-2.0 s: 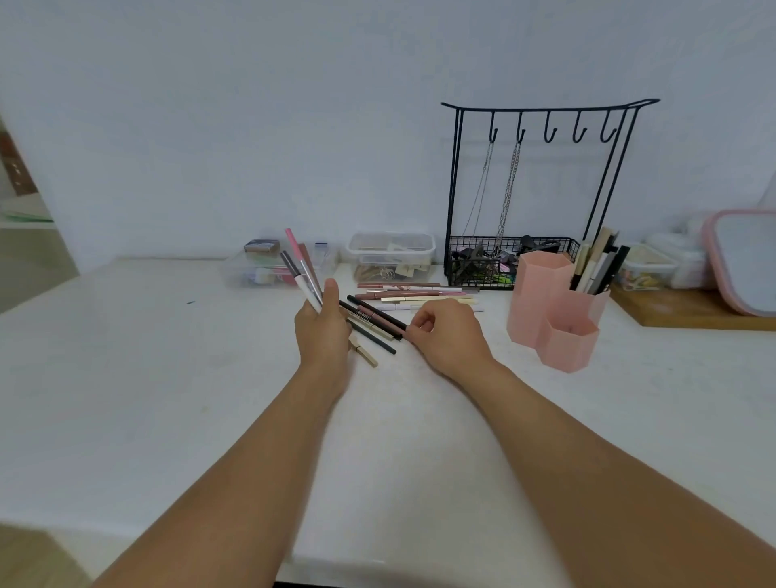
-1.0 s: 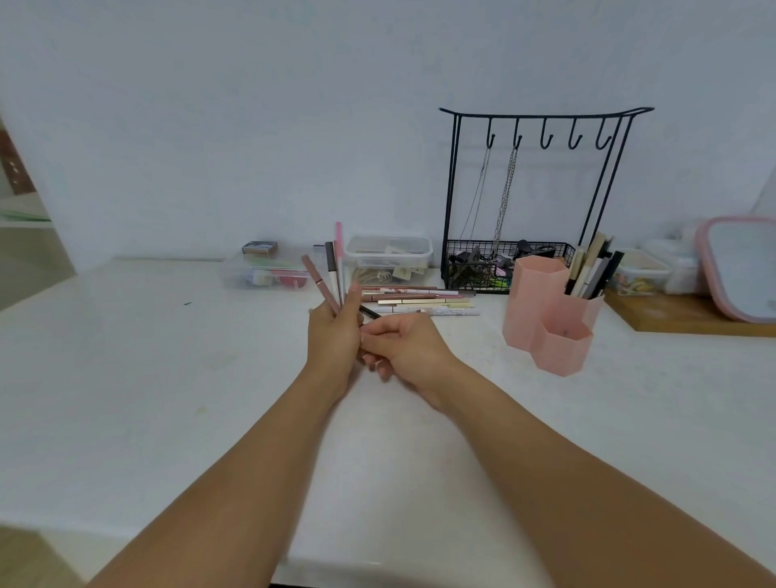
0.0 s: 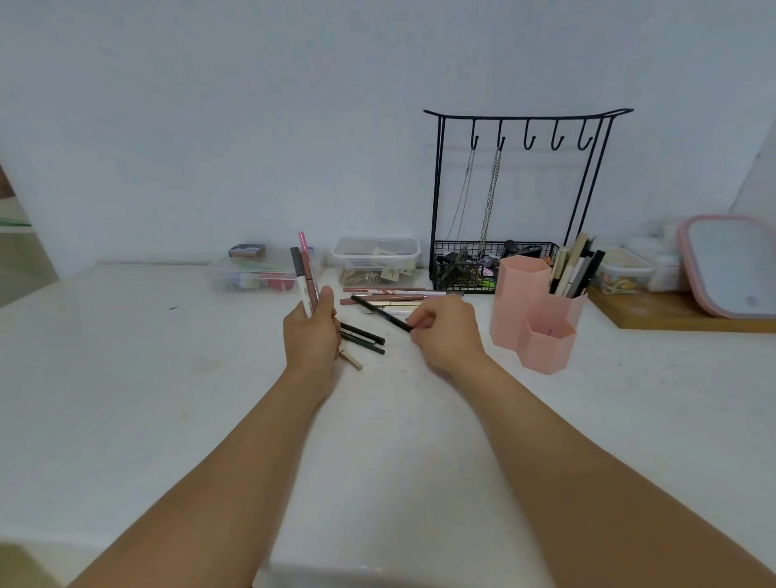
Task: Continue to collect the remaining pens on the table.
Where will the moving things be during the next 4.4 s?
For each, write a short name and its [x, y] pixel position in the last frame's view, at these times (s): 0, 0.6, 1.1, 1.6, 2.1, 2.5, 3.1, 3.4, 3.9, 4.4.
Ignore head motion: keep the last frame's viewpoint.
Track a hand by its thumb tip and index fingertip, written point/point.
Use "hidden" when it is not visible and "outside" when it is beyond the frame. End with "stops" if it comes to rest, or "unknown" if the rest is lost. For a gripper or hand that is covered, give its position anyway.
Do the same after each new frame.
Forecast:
bunch of assorted pens: [307, 281] [321, 280] [287, 284] [300, 284] [309, 283] [298, 280] [300, 280] [317, 281] [300, 281] [313, 281]
black pen: [382, 314] [334, 280] [295, 283] [302, 283] hidden hidden hidden hidden hidden hidden
black pen: [360, 332] [357, 330] [355, 329] [355, 285] [333, 268] [306, 280] hidden hidden hidden hidden
dark gray-green pen: [360, 342] [360, 342] [360, 342] [360, 342] [361, 350] [362, 356] [365, 294] [335, 268] [311, 276] hidden
white pen: [441, 319] [441, 319] [441, 319] [441, 319] [441, 319] [441, 319] [441, 319] [441, 319] [426, 321] [403, 299]
left hand: [328, 289]/[328, 313] [353, 287]/[344, 319] [329, 286]/[314, 315] [343, 279]/[323, 317] [371, 289]/[349, 316] [344, 283]/[334, 313] [339, 279]/[328, 310] [367, 285]/[358, 304] [336, 281]/[335, 310] [348, 286]/[339, 314]
right hand: [421, 332]/[411, 325] [343, 347]/[355, 334] [375, 340]/[381, 346] [385, 320]/[389, 323] [346, 335]/[344, 336] [366, 354]/[382, 339] [396, 322]/[405, 337] [359, 318]/[358, 328] [440, 328]/[442, 319] [421, 313]/[416, 314]

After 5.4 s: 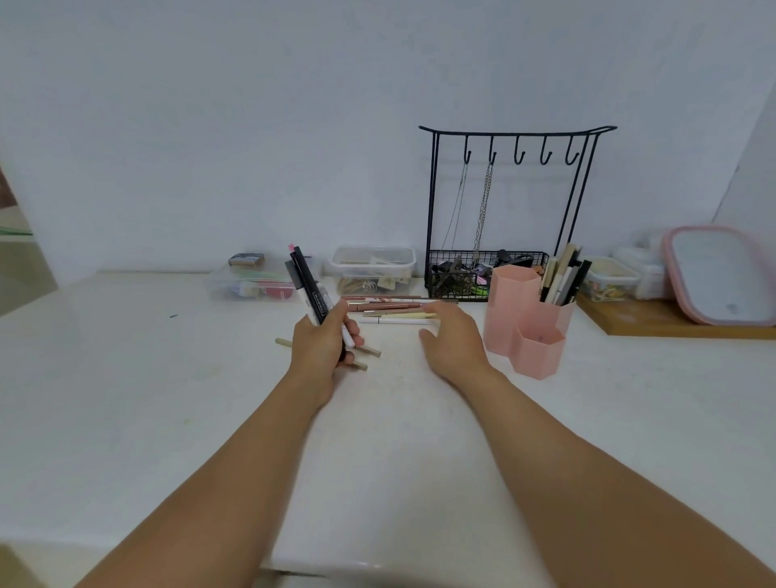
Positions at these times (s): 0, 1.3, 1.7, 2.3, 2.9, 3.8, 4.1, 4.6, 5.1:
pale lilac pen: [395, 321] [369, 284] [347, 286] [328, 292] [326, 299] [333, 285] [321, 285] stops
pale yellow pen: [415, 315] [415, 315] [415, 315] [415, 315] [411, 324] [350, 284] [342, 289] [336, 296] hidden
left hand: [346, 302]/[348, 318] [348, 290]/[342, 320] [373, 308]/[355, 313] [351, 306]/[346, 316] [354, 300]/[338, 319] [367, 300]/[357, 315] [350, 306]/[353, 316] [353, 298]/[340, 317] [355, 299]/[342, 316]
right hand: [425, 329]/[423, 309] [371, 321]/[372, 324] [358, 336]/[353, 335] [425, 327]/[425, 309] [442, 325]/[435, 330] [353, 326]/[348, 320] [372, 315]/[368, 312] [435, 323]/[428, 313] [430, 322]/[420, 325]

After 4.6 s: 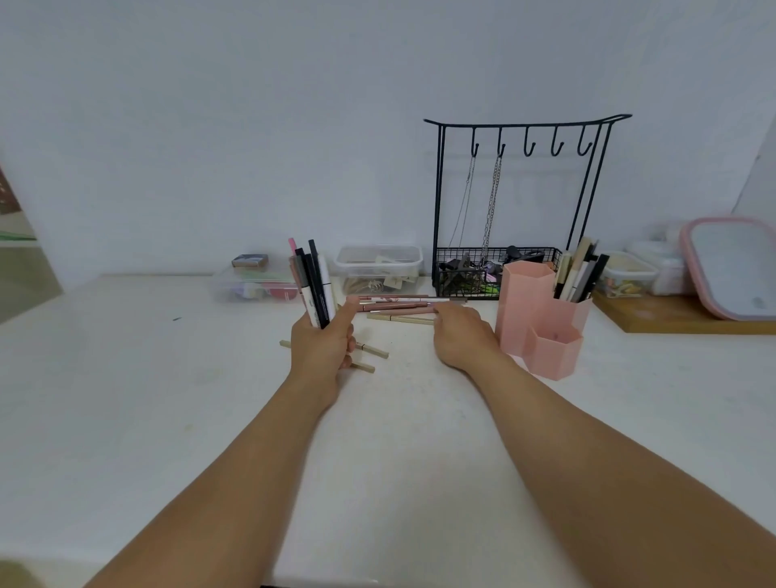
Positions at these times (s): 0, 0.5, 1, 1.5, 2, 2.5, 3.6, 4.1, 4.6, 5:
bunch of assorted pens: [314, 293] [319, 291] [316, 293] [317, 292] [312, 294] [310, 295] [312, 292] [310, 292] [313, 292] [343, 295]
rose pink pen: [406, 310] [406, 308] [370, 284] [349, 319] [334, 296] [331, 294] [331, 292] [326, 286] [324, 285] [357, 290]
mauve pen: hidden hidden hidden [391, 303] [391, 303] [376, 316] [319, 306] [312, 296] hidden hidden
mauve pen: hidden hidden hidden hidden hidden hidden hidden [384, 340] [378, 303] [371, 290]
left hand: [358, 298]/[345, 317] [360, 299]/[346, 317] [362, 295]/[354, 307] [362, 309]/[355, 322] [352, 310]/[346, 318] [350, 302]/[342, 314] [356, 314]/[350, 321] [359, 304]/[351, 318] [360, 296]/[352, 314] [384, 302]/[378, 320]
right hand: [443, 322]/[435, 313] [438, 321]/[428, 325] [391, 299]/[394, 298] [368, 318]/[367, 318] [395, 310]/[408, 291] [395, 321]/[405, 328] [380, 346]/[376, 338] [405, 333]/[404, 340] [403, 312]/[398, 318] [381, 337]/[374, 339]

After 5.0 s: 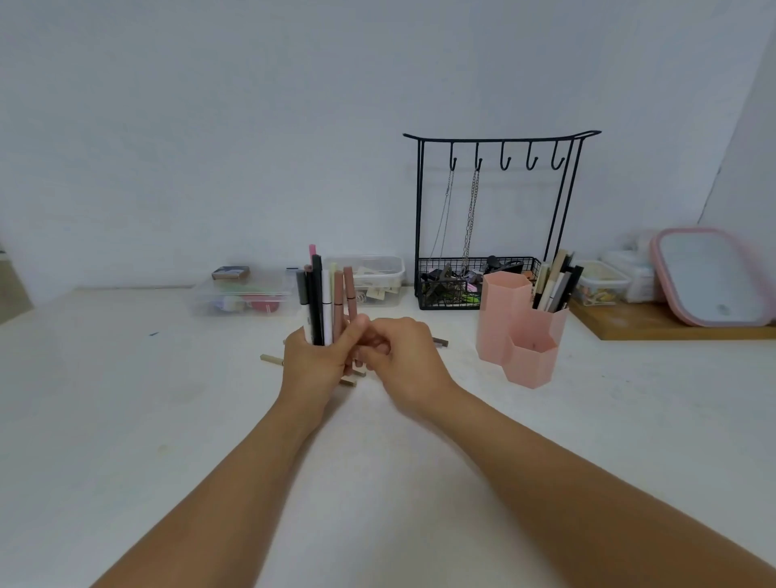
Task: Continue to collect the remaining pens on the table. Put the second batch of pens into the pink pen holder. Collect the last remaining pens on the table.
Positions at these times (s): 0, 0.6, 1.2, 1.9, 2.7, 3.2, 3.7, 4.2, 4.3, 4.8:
bunch of assorted pens: [324, 309] [415, 332] [450, 334] [475, 336] [536, 220] [496, 259] [497, 267] [499, 275] stops
gold pen: [356, 354] [356, 354] [356, 354] [356, 354] [356, 354] [356, 354] [356, 354] [367, 363] [367, 362] [337, 313]
left hand: [364, 315]/[359, 333] [410, 374]/[433, 356] [454, 404]/[440, 369] [455, 372]/[447, 346] [415, 316]/[416, 314] [385, 308]/[388, 306] [368, 306]/[367, 305] [328, 320]/[333, 344] [337, 325]/[337, 351] [360, 322]/[379, 338]
right hand: [362, 350]/[355, 353] [362, 345]/[387, 318] [435, 315]/[438, 315] [455, 324]/[460, 317] [521, 213]/[529, 205] [485, 271]/[492, 265] [434, 263]/[434, 242] [402, 360]/[398, 363] [404, 360]/[400, 365] [362, 356]/[354, 351]

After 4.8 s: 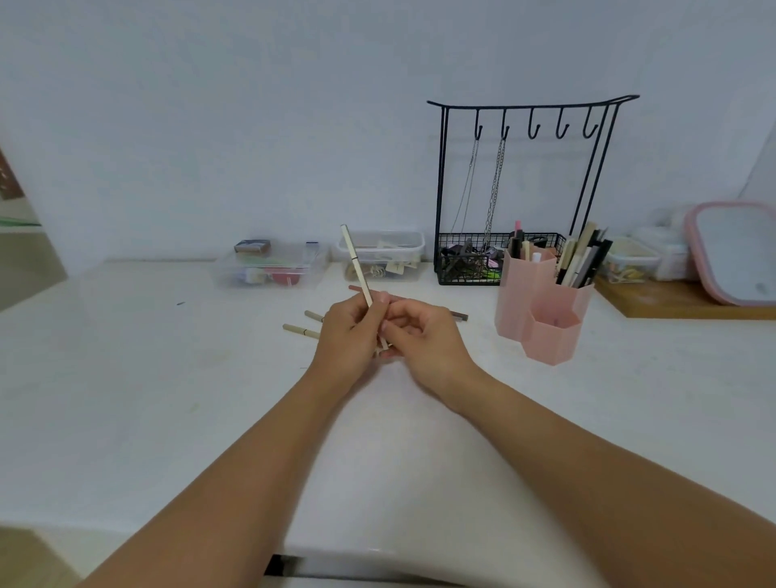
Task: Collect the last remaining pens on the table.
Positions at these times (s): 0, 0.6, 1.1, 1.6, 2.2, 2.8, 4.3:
gold pen: [361, 279] [330, 265] [351, 263] [363, 263] [319, 258] [326, 262] [339, 266]
silver pen: hidden [392, 333] [409, 277] [349, 277] [318, 264] [324, 268] [333, 269]
pink-capped pen: [434, 317] [434, 317] [434, 317] [434, 317] [434, 317] [383, 318] [339, 261]
gray-brown pen: [414, 303] [414, 303] [414, 303] hidden hidden hidden [414, 323]
left hand: [381, 292]/[400, 308] [336, 284]/[354, 300] [356, 281]/[371, 302] [374, 290]/[382, 314] [335, 283]/[348, 302] [340, 286]/[351, 303] [360, 290]/[353, 307]
right hand: [382, 326]/[375, 321] [423, 340]/[432, 337] [431, 304]/[429, 317] [379, 333]/[377, 331] [406, 314]/[401, 296] [411, 329]/[410, 328] [449, 332]/[444, 336]

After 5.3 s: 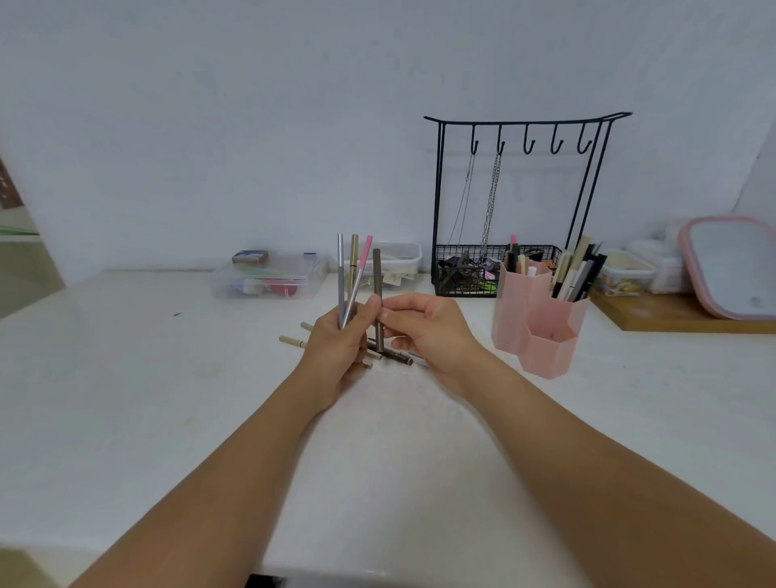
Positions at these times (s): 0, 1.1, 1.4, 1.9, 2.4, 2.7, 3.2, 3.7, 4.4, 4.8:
gold pen: [353, 273] [330, 269] [333, 271] [343, 269] [361, 263] [333, 267] [328, 264] [336, 262] [340, 261] [325, 266]
silver pen: [341, 281] [321, 279] [323, 280] [333, 279] hidden hidden hidden hidden hidden hidden
pink-capped pen: [358, 281] [314, 275] [317, 276] [328, 275] [342, 274] [320, 277] [313, 276] [325, 276] [331, 275] [311, 277]
gray-brown pen: [378, 299] [325, 287] [327, 290] [338, 289] [356, 288] [340, 288] [326, 287] [339, 285] [345, 285] [333, 289]
lavender pen: [415, 350] [415, 350] [413, 354] [382, 282] [346, 298] [331, 294] [319, 295] [332, 296] [338, 296] [322, 298]
white patterned pen: hidden [409, 357] [409, 357] [409, 357] [409, 357] [409, 357] [415, 361] [402, 269] [314, 292] [294, 287]
left hand: [381, 295]/[370, 323] [351, 301]/[335, 322] [351, 303]/[339, 324] [377, 293]/[368, 319] [367, 313]/[374, 337] [360, 300]/[354, 321] [351, 296]/[337, 324] [366, 288]/[360, 318] [359, 295]/[361, 334] [366, 299]/[347, 319]
right hand: [379, 317]/[378, 312] [434, 363]/[434, 360] [444, 366]/[447, 363] [385, 335]/[386, 336] [364, 345]/[364, 343] [403, 334]/[409, 332] [433, 367]/[439, 366] [399, 315]/[396, 317] [373, 347]/[369, 347] [402, 362]/[405, 362]

